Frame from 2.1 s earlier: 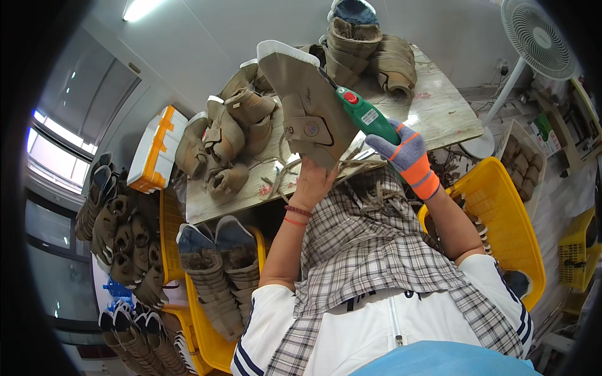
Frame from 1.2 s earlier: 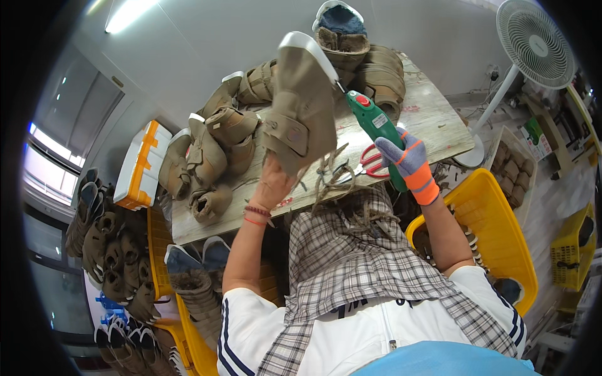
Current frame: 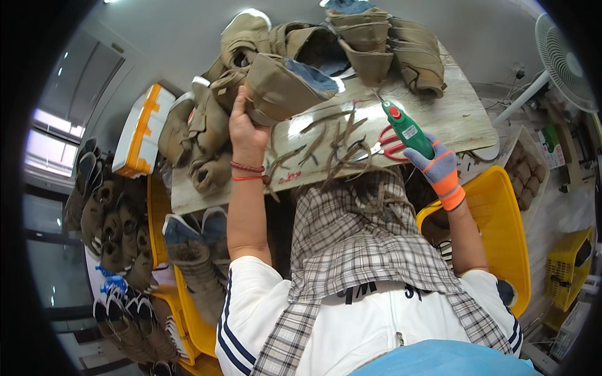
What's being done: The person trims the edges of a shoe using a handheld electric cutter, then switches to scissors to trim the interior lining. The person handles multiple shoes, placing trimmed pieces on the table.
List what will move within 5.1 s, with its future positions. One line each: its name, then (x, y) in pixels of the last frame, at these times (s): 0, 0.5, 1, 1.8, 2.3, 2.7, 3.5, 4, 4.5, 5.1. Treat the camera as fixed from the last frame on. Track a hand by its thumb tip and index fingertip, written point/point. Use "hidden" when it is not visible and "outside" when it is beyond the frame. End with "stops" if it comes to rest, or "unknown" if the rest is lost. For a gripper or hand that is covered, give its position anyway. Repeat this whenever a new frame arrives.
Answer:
green electric cutter: (406, 130) (379, 161) (375, 165) (359, 142) (366, 134) (371, 126) (430, 116) (425, 125) (395, 152) (385, 168)
khaki boot upper: (285, 89) (276, 136) (287, 138) (285, 119) (288, 102) (304, 103) (285, 62) stops
khaki boot upper: (371, 66) (371, 66) (371, 66) (371, 66) (371, 66) (371, 66) (371, 66) (327, 72) (288, 120) (298, 129)
left hand: (244, 91)/(254, 82) (225, 135)/(228, 127) (242, 135)/(245, 130) (270, 147)/(270, 122) (309, 152)/(305, 146) (329, 167)/(327, 153) (340, 74)/(339, 75) (298, 72)/(302, 67) (237, 119)/(242, 113) (251, 129)/(258, 122)
right hand: (406, 152)/(416, 135) (387, 181)/(398, 151) (384, 186)/(394, 154) (361, 173)/(373, 133) (363, 162)/(378, 131) (368, 153)/(380, 130) (430, 132)/(433, 129) (420, 143)/(428, 133) (399, 173)/(412, 143) (390, 190)/(403, 158)

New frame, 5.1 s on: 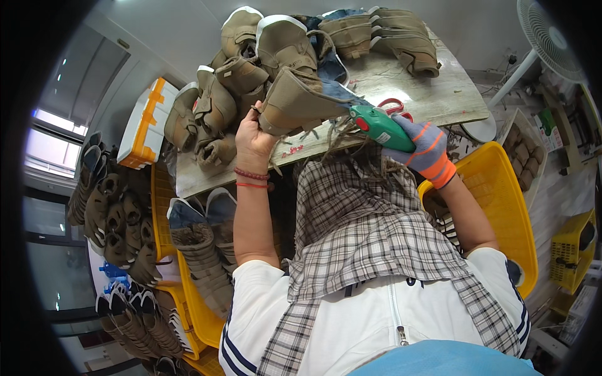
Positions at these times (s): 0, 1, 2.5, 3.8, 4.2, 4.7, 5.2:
green electric cutter: (381, 128) (357, 99) (370, 104) (434, 94) (429, 96) (388, 103) (372, 118)
khaki boot upper: (299, 103) (289, 74) (293, 75) (246, 35) stops
khaki boot upper: (348, 37) (348, 37) (348, 37) (348, 37) (345, 27) (285, 73) (279, 94)
left hand: (256, 105)/(263, 98) (287, 116)/(282, 97) (320, 130)/(320, 119) (353, 59)/(361, 67) (329, 33)/(323, 30) (229, 74)/(235, 70) (232, 97)/(238, 90)
right hand: (388, 150)/(396, 116) (358, 129)/(369, 92) (370, 128)/(378, 104) (433, 106)/(434, 105) (427, 110)/(431, 106) (391, 124)/(404, 96) (378, 142)/(388, 107)

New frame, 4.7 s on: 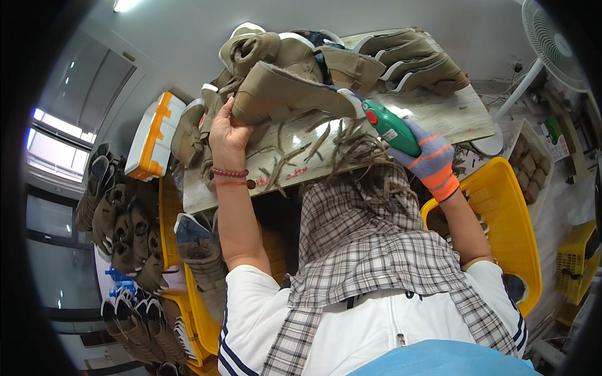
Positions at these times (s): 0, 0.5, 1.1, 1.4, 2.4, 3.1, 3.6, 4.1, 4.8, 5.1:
green electric cutter: (390, 128) (373, 145) (363, 139) (358, 137) (380, 107) (435, 121) (431, 125) (435, 124) (427, 126) (390, 145)
khaki boot upper: (287, 96) (281, 118) (285, 111) (283, 107) (301, 98) (246, 47) (342, 41) stops
khaki boot upper: (353, 70) (353, 70) (353, 70) (353, 70) (353, 70) (353, 70) (353, 70) (356, 46) (310, 93) (278, 121)
left hand: (231, 98)/(237, 93) (235, 121)/(241, 114) (256, 135)/(259, 114) (277, 153)/(269, 128) (311, 169)/(312, 159) (269, 67)/(259, 64) (274, 42)/(271, 45) (355, 57)/(356, 56) (260, 84)/(270, 77) (220, 120)/(221, 117)
right hand: (393, 150)/(407, 121) (379, 169)/(390, 135) (367, 166)/(378, 126) (361, 169)/(370, 128) (381, 135)/(387, 115) (430, 137)/(434, 133) (428, 139)/(432, 136) (426, 139)/(430, 136) (420, 148)/(434, 130) (394, 166)/(408, 134)

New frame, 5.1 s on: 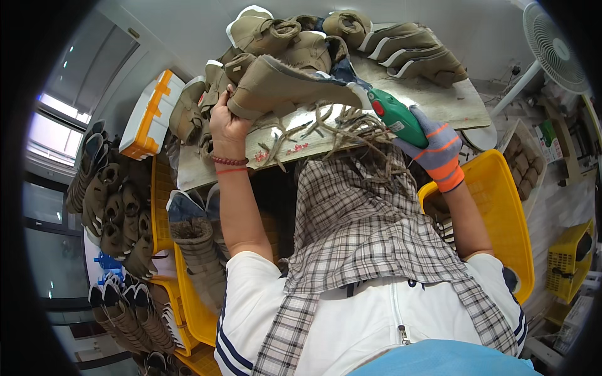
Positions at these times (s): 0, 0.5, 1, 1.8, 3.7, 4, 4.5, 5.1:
green electric cutter: (396, 118) (387, 126) (384, 123) (365, 99) (479, 121) (476, 123) (486, 127) (480, 127)
khaki boot upper: (287, 90) (286, 98) (295, 96) (301, 70) outside stops
stack of khaki boot uppers: (414, 53) (414, 53) (414, 53) (414, 53) (426, 60) (428, 61) (408, 78) (398, 77)
left hand: (225, 91)/(228, 86) (234, 94)/(237, 91) (246, 93)/(249, 91) (300, 113)/(301, 101) (416, 66)/(417, 44) (403, 64)/(408, 36) (382, 51)/(403, 43) (393, 140)/(388, 118)
right hand: (399, 139)/(414, 108) (396, 148)/(405, 115) (391, 149)/(400, 113) (366, 128)/(374, 93) (475, 127)/(473, 131) (474, 129)/(471, 134) (482, 134)/(478, 141) (477, 134)/(474, 139)

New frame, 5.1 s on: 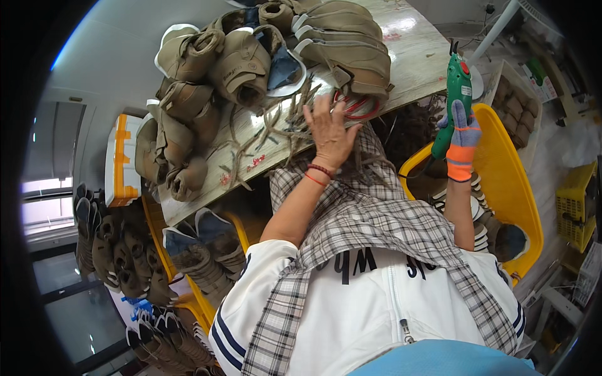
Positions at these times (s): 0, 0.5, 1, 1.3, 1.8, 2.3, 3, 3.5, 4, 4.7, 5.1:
green electric cutter: (458, 91) (447, 91) (435, 92) (439, 90) (433, 93) (437, 93) (452, 97) (524, 123) (521, 123) (483, 100) (425, 89)
red-handled scissors: (356, 107) (356, 107) (356, 107) (356, 107) (356, 107) (356, 107) (354, 131) (449, 122) (423, 66) (419, 60) (419, 60)
stack of khaki boot uppers: (346, 49) (346, 49) (346, 49) (346, 49) (346, 49) (346, 49) (346, 49) (346, 49) (346, 49) (343, 45) (323, 65)
khaki boot upper: hidden hidden hidden hidden hidden (354, 75) (354, 75) (354, 75) (353, 73) (351, 70) (317, 92)
bunch of khaki fabric scraps: (301, 127) (256, 130) (277, 180) hidden hidden hidden hidden hidden hidden hidden hidden
left hand: (356, 124)/(343, 102) (264, 128)/(254, 118) (265, 200)/(259, 193) (272, 209)/(260, 198) (270, 150)/(264, 143) (336, 143)/(334, 118) (343, 136)/(343, 132) (446, 112)/(447, 108) (416, 54)/(427, 53) (382, 85)/(376, 84) (313, 113)/(316, 104)
right hand: (455, 101)/(452, 107) (446, 101)/(443, 109) (434, 104)/(434, 110) (437, 104)/(436, 109) (431, 109)/(429, 112) (435, 107)/(434, 114) (448, 109)/(446, 113) (519, 132)/(508, 136) (518, 136)/(506, 139) (479, 115)/(474, 120) (420, 107)/(421, 106)

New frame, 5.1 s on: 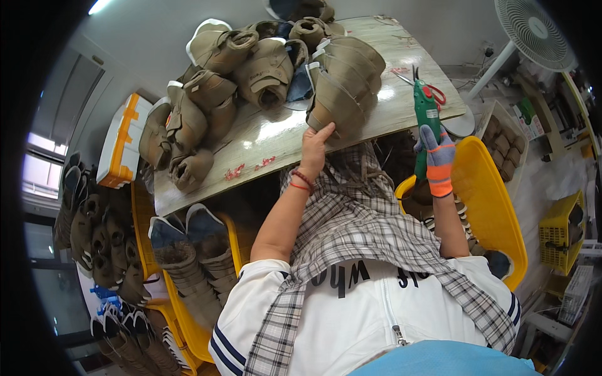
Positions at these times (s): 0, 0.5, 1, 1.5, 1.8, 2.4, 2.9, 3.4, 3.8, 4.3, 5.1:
green electric cutter: (427, 113) (353, 133) (323, 153) (314, 158) (308, 152) (298, 136) (313, 118) (316, 109) (360, 92) (417, 98) (367, 135)
khaki boot upper: (334, 107) (228, 137) (224, 151) (228, 147) (218, 141) (221, 120) (242, 111) (276, 136) (245, 78) (230, 16) (230, 16)
khaki boot upper: hidden (336, 105) (336, 105) (336, 105) (336, 105) (336, 105) (336, 105) (336, 105) (336, 105) (336, 105) (269, 131)
left hand: (329, 123)/(332, 117) (173, 150)/(185, 130) (175, 161)/(188, 143) (187, 156)/(198, 138) (193, 168)/(192, 144) (249, 163)/(244, 150) (281, 164)/(284, 146) (303, 193)/(301, 177) (258, 130)/(249, 115) (301, 100)/(295, 105) (240, 155)/(242, 137)
right hand: (422, 128)/(422, 128) (356, 154)/(365, 126) (337, 172)/(337, 137) (329, 180)/(327, 142) (320, 176)/(320, 137) (304, 167)/(309, 124) (317, 146)/(325, 119) (321, 137)/(327, 114) (361, 119)/(367, 103) (414, 114)/(414, 113) (367, 158)/(378, 130)

